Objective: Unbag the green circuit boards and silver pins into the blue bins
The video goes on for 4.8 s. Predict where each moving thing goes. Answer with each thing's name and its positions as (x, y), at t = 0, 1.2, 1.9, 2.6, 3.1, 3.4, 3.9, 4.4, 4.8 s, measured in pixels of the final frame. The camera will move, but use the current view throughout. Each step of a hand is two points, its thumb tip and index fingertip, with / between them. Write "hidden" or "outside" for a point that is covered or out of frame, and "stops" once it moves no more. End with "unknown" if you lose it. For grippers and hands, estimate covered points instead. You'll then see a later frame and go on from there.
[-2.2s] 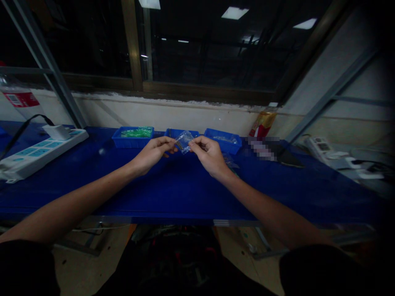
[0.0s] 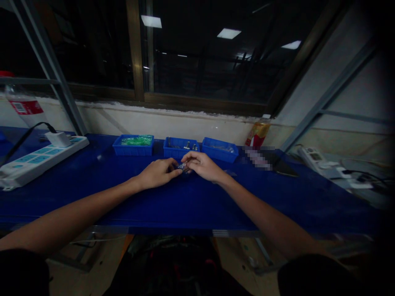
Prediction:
small clear bag of silver pins: (183, 167) (176, 164) (179, 157) (180, 160) (179, 164) (180, 162) (180, 166) (180, 155) (178, 155)
left hand: (181, 171)/(179, 169) (178, 156)/(175, 158) (175, 163)/(176, 167) (179, 164)/(177, 167) (180, 168)/(176, 170) (180, 162)/(180, 164) (179, 164)/(176, 167) (174, 149)/(179, 160) (177, 159)/(178, 156)
right hand: (187, 165)/(183, 162) (178, 165)/(179, 167) (178, 165)/(177, 169) (181, 163)/(182, 166) (181, 167)/(181, 171) (180, 164)/(181, 168) (180, 161)/(181, 161) stops

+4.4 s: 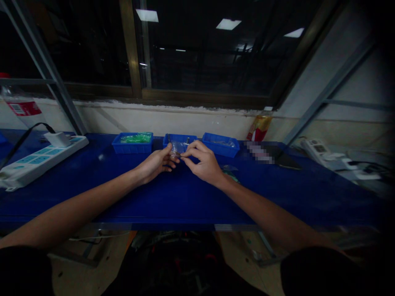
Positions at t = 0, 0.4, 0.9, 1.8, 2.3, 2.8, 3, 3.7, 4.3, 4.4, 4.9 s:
small clear bag of silver pins: (178, 150) (177, 151) (179, 161) (176, 170) (175, 163) (178, 159) (179, 157) (178, 156) (177, 160) (177, 158) (173, 156)
left hand: (173, 145)/(179, 156) (177, 155)/(178, 152) (174, 160)/(178, 159) (171, 166)/(181, 167) (171, 160)/(178, 154) (175, 157)/(177, 161) (175, 159)/(178, 161) (176, 157)/(175, 156) (176, 157)/(180, 159) (175, 152)/(179, 159) (176, 154)/(174, 160)

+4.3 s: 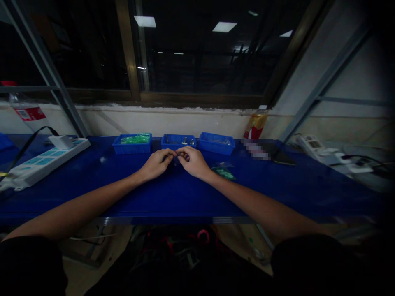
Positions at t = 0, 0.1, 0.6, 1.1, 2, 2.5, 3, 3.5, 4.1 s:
small clear bag of silver pins: (175, 159) (175, 157) (171, 155) (176, 156) (177, 156) (174, 152) (196, 138) (217, 134) hidden
left hand: (174, 156)/(178, 158) (173, 151)/(177, 157) (174, 153)/(173, 159) (176, 162)/(178, 161) (173, 157)/(177, 157) (171, 153)/(170, 149) (175, 167)/(176, 160) (176, 170)/(177, 165) (176, 170)/(178, 165)
right hand: (180, 158)/(176, 155) (181, 157)/(176, 153) (176, 160)/(173, 158) (177, 157)/(176, 162) (181, 154)/(179, 153) (183, 154)/(178, 147) (199, 136)/(198, 137) (220, 131)/(220, 132) (215, 167)/(214, 159)

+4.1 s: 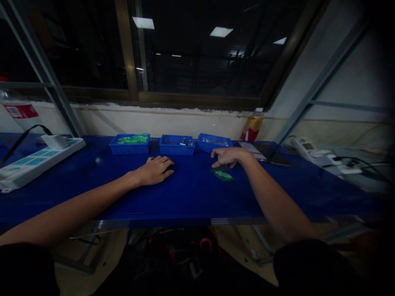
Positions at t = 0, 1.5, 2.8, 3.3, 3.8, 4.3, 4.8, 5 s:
small clear bag of silver pins: (222, 167) (181, 160) (178, 159) (176, 158) (177, 156) (172, 155) (177, 155) (172, 157)
left hand: (175, 171)/(176, 165) (179, 166)/(179, 160) (174, 164)/(176, 166) (172, 159)/(177, 157) (173, 154)/(170, 160) (169, 155)/(171, 158) (175, 161)/(176, 162) (170, 149)/(173, 161)
right hand: (213, 168)/(212, 160) (183, 155)/(178, 151) (178, 163)/(175, 156) (178, 152)/(177, 161) (181, 155)/(182, 155) (175, 163)/(174, 159) (178, 155)/(175, 160) (178, 159)/(171, 158)

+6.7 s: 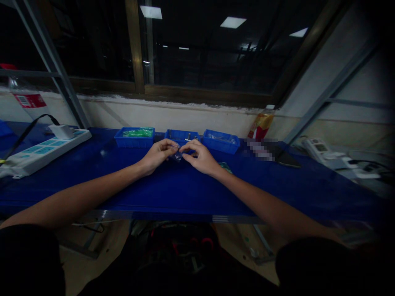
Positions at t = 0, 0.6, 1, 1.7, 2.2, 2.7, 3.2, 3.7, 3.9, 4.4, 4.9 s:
small clear bag of silver pins: (178, 154) (181, 147) (177, 153) (183, 153) (181, 154) (182, 154) (178, 150) (181, 150) (182, 152) (197, 136) (227, 134)
left hand: (178, 149)/(177, 148) (179, 150)/(180, 152) (178, 148)/(179, 153) (181, 156)/(183, 155) (179, 151)/(178, 155) (179, 157)/(181, 157) (176, 143)/(177, 150) (178, 152)/(179, 151) (179, 156)/(181, 156) (181, 162)/(184, 162) (183, 169)/(185, 170)
right hand: (183, 153)/(180, 153) (185, 147)/(184, 148) (182, 155)/(179, 154) (185, 152)/(179, 153) (189, 154)/(177, 152) (184, 145)/(177, 154) (185, 150)/(177, 149) (183, 149)/(181, 152) (183, 147)/(180, 155) (203, 134)/(198, 132) (226, 131)/(228, 130)

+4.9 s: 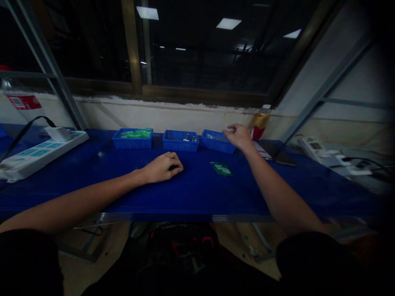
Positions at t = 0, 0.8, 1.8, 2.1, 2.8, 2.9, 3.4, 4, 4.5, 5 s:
bag of green circuit boards: (221, 169) (199, 166) (184, 154) (183, 154) (182, 154) (183, 153) (185, 147) (183, 148) (184, 131) (134, 114)
left hand: (182, 169)/(184, 170) (183, 170)/(185, 169) (179, 157)/(177, 153) (179, 157)/(177, 153) (179, 158)/(180, 151) (178, 157)/(180, 153) (176, 147)/(180, 152) (178, 153)/(178, 160) (176, 150)/(175, 151) (126, 123)/(126, 121)
right hand: (224, 131)/(226, 130) (196, 163)/(197, 161) (183, 155)/(187, 157) (183, 156)/(188, 159) (188, 155)/(183, 150) (188, 155)/(184, 155) (195, 150)/(190, 150) (183, 153)/(184, 153) (186, 151)/(184, 148) (201, 142)/(199, 141)

